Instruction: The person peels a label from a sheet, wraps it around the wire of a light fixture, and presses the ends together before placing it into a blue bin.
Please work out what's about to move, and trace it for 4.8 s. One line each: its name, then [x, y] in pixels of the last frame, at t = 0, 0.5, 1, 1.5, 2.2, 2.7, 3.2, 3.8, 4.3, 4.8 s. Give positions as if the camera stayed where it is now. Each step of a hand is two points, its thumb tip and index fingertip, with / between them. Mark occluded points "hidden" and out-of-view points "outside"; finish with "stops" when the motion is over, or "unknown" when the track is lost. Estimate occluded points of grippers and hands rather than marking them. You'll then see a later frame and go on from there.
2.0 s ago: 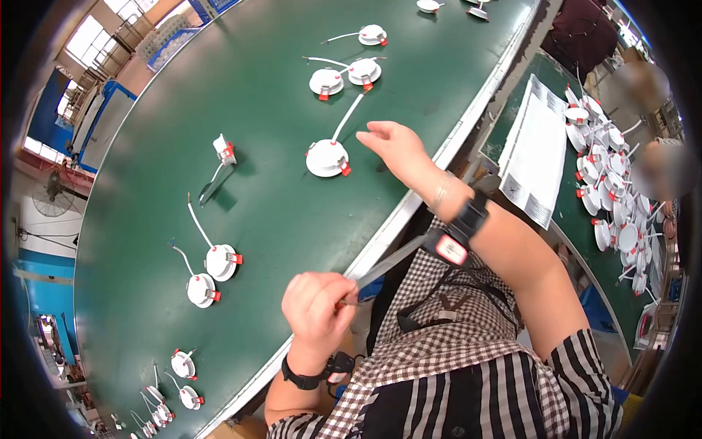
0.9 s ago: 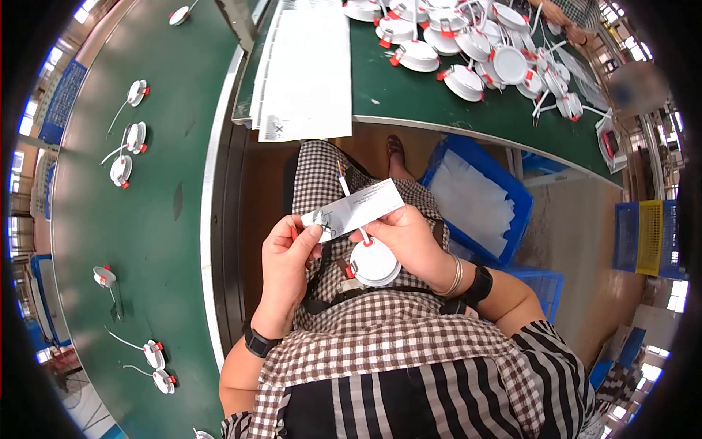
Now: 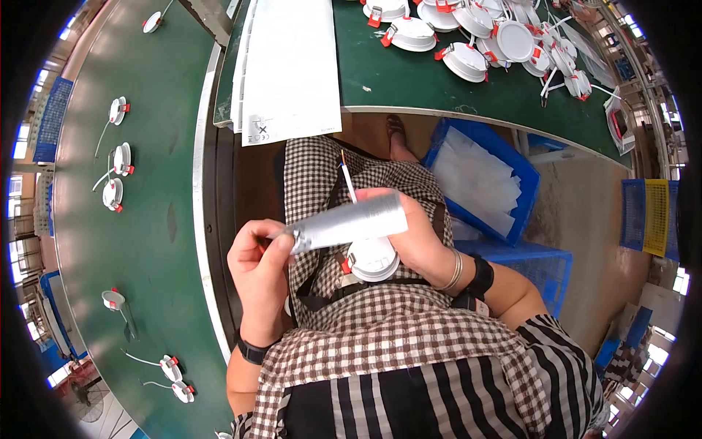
white round downlight with wire: [373, 257] [367, 255] [366, 252] [365, 248] [363, 237] [367, 227] [347, 221] [335, 221] [332, 221] [331, 214]
silver printed label: [347, 224] [344, 196] [343, 191] [343, 187] [341, 176] [331, 177] [311, 172] [298, 170] [296, 166] [299, 157]
small red-handled blade tool: [263, 244] [281, 222] [280, 217] [279, 213] [284, 205] [289, 203] [275, 196] [260, 189] [258, 186] [254, 186]
left hand: [290, 235]/[285, 232] [304, 209]/[302, 219] [303, 204]/[301, 214] [302, 198]/[300, 209] [308, 191]/[302, 190] [311, 190]/[305, 189] [293, 183]/[286, 174] [282, 180]/[254, 148] [281, 175]/[246, 142] [275, 175]/[274, 180]
right hand: [360, 211]/[351, 198] [355, 213]/[342, 203] [355, 212]/[341, 200] [355, 202]/[343, 201] [354, 172]/[363, 153] [349, 152]/[358, 148] [333, 177]/[330, 164] [314, 173]/[312, 167] [314, 167]/[310, 165] [313, 162]/[311, 162]

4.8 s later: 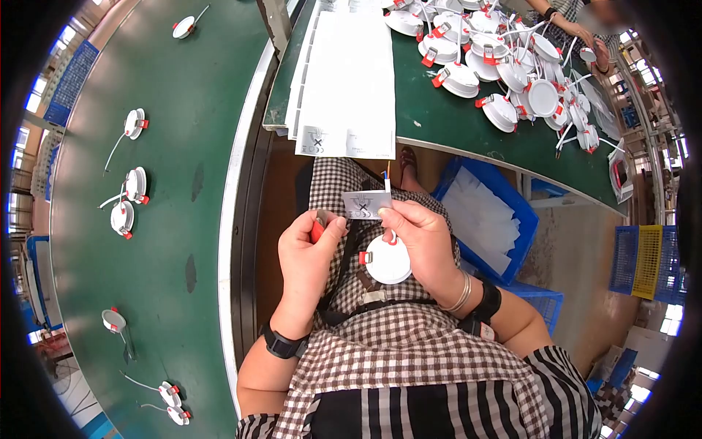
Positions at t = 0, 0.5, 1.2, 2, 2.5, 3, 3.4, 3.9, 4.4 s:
white round downlight with wire: [389, 259] [384, 269] [381, 267] [377, 262] [378, 270] [399, 235] [461, 117] [431, 111] [411, 136]
silver printed label: [366, 205] [369, 201] [365, 200] [364, 196] [365, 200] [380, 162] [423, 75] [405, 59] [384, 71]
small red-handled blade tool: [318, 228] [300, 219] [310, 222] [312, 221] [312, 224] [328, 187] [386, 103] [363, 82] [327, 94]
left hand: [341, 220]/[339, 225] [321, 205]/[324, 208] [340, 212]/[336, 214] [338, 212]/[335, 218] [335, 218]/[336, 212] [359, 183]/[357, 180] [417, 100]/[412, 103] [391, 85]/[384, 86] [366, 94]/[359, 97]
right hand: [383, 214]/[375, 210] [388, 206]/[377, 208] [385, 203]/[375, 204] [383, 201]/[373, 202] [385, 203]/[376, 207] [406, 165]/[390, 168] [445, 70]/[434, 71] [421, 59]/[412, 62] [413, 74]/[402, 81]

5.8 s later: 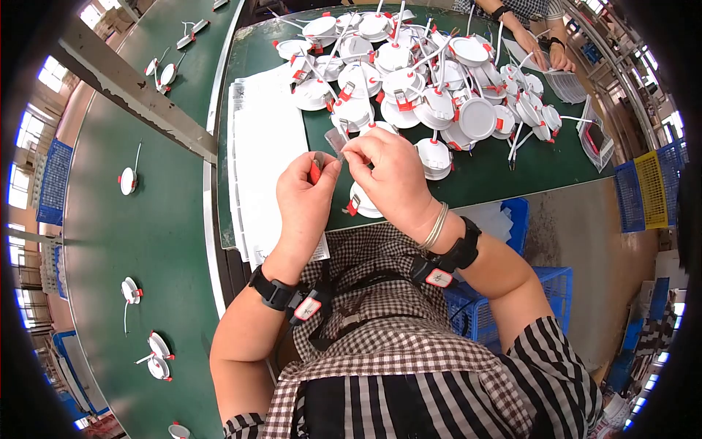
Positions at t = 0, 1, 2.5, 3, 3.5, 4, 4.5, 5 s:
white round downlight with wire: [367, 200] [347, 198] [363, 182] [362, 190] [357, 184] [358, 189] [355, 191] [340, 197]
silver printed label: [336, 143] [350, 138] [355, 125] [348, 126] [347, 124] [350, 127] [344, 128] [337, 139]
small red-handled blade tool: [315, 170] [309, 152] [295, 170] [287, 124] [283, 115] [288, 123] [284, 123] [284, 118]
left hand: [334, 166]/[332, 170] [328, 146]/[327, 153] [308, 144]/[308, 136] [317, 125]/[309, 125] [308, 117]/[304, 123] [310, 124]/[307, 130] [308, 122]/[304, 130] [308, 118]/[302, 127]
right hand: [353, 156]/[354, 151] [376, 128]/[380, 130] [401, 126]/[400, 122] [389, 125]/[389, 122] [392, 136]/[396, 116] [365, 129]/[381, 116] [377, 120]/[376, 117] [326, 187]/[331, 161]

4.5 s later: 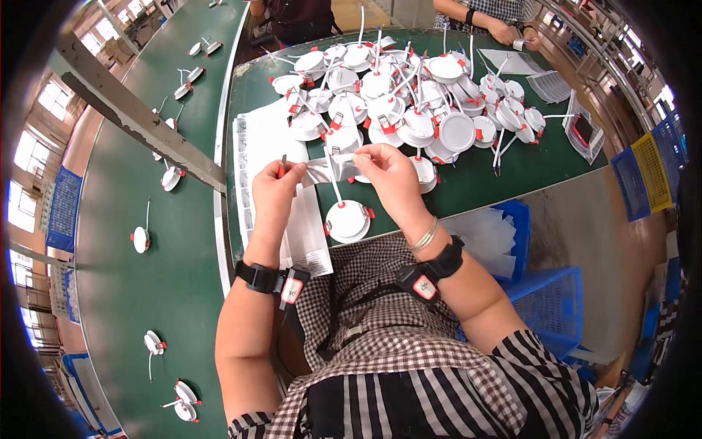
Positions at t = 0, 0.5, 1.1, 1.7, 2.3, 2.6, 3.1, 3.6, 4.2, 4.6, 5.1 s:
white round downlight with wire: [348, 222] [335, 229] [369, 242] [379, 276] [378, 307] [377, 319] [376, 337] [375, 289] [362, 276] [389, 319] [390, 347]
silver printed label: [332, 169] [328, 179] [344, 180] [362, 208] [331, 255] [331, 260] [349, 299] [348, 276] [362, 259] [376, 324] [375, 313]
small red-handled blade tool: [282, 169] [281, 165] [280, 214] [274, 242] [315, 282] [300, 280] [315, 314] [312, 300] [321, 314] [329, 326] [322, 325]
left hand: [302, 166]/[300, 173] [302, 163]/[298, 171] [306, 206]/[308, 175] [299, 243]/[300, 221] [344, 275]/[317, 260] [326, 274]/[317, 261] [335, 309]/[324, 293] [340, 295]/[326, 279] [347, 273]/[349, 268] [362, 325]/[356, 325] [343, 321]/[340, 321]
right hand: [359, 160]/[358, 157] [322, 221]/[325, 199] [354, 206]/[356, 184] [369, 237]/[368, 233] [357, 263]/[340, 238] [360, 263]/[352, 231] [367, 308]/[359, 286] [371, 270]/[367, 255] [349, 249]/[353, 246] [368, 295]/[365, 282] [376, 328]/[370, 318]

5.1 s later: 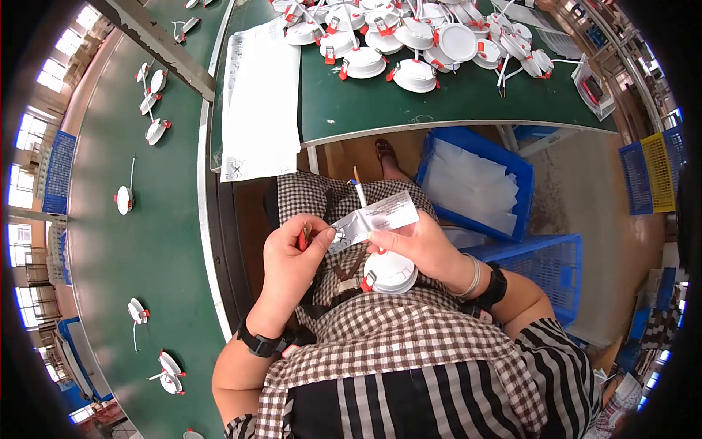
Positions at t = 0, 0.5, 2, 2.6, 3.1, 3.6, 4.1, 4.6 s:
white round downlight with wire: [391, 270] [380, 264] [360, 240] [359, 233] [360, 232] [358, 229] [357, 224] [354, 222]
silver printed label: [371, 221] [362, 213] [343, 189] [343, 182] [341, 177] [344, 174] [344, 171] [331, 170]
small red-handled blade tool: [303, 238] [301, 224] [287, 209] [286, 201] [281, 197] [286, 193] [286, 189] [287, 186]
left hand: [330, 233]/[325, 234] [321, 220]/[321, 213] [310, 199]/[306, 208] [310, 192]/[305, 200] [306, 186]/[302, 193] [310, 184]/[305, 191] [311, 180]/[306, 188] [311, 177]/[305, 181]
right hand: [372, 238]/[364, 228] [369, 215]/[364, 213] [348, 202]/[342, 211] [349, 192]/[342, 207] [350, 191]/[340, 195] [349, 192]/[339, 196] [350, 175]/[340, 191] [349, 166]/[347, 163]

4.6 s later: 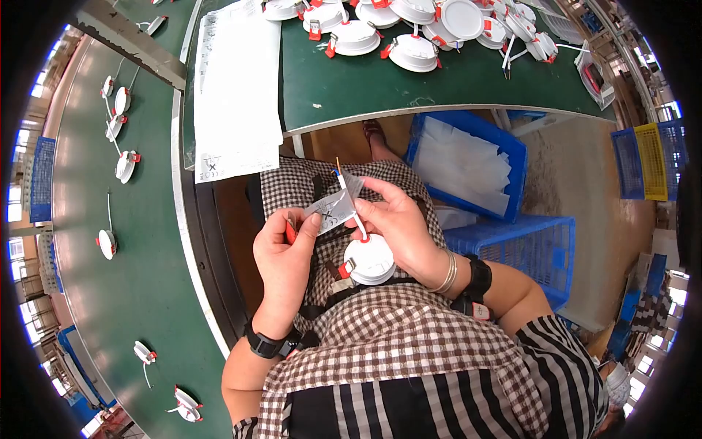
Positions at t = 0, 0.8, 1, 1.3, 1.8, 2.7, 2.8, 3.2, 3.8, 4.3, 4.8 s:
white round downlight with wire: [370, 260] [359, 251] [360, 246] [361, 246] [352, 238] [369, 231] [371, 230] [379, 227] [367, 227] [360, 221] [359, 217]
silver printed label: [337, 205] [327, 196] [328, 195] [327, 188] [323, 178] [351, 145] [400, 102] [369, 157] [352, 171] [345, 162] [342, 157]
small red-handled blade tool: [290, 232] [286, 219] [289, 216] [291, 215] [290, 213] [288, 195] [288, 193] [287, 185] [275, 189] [275, 182] [274, 178]
left hand: [316, 218]/[310, 223] [312, 206]/[307, 210] [311, 203]/[307, 201] [314, 201]/[296, 175] [311, 198]/[289, 166] [356, 186]/[371, 168] [364, 187]/[385, 164] [324, 180]/[316, 178] [303, 180]/[299, 183] [300, 171]/[296, 178] [300, 167]/[295, 171]
right hand: [358, 200]/[353, 190] [351, 203]/[347, 191] [346, 200]/[338, 182] [348, 194]/[339, 191] [344, 186]/[336, 179] [366, 154]/[371, 109] [371, 160]/[371, 126] [363, 180]/[356, 167] [355, 187]/[347, 180] [348, 177]/[340, 179] [347, 165]/[338, 166]

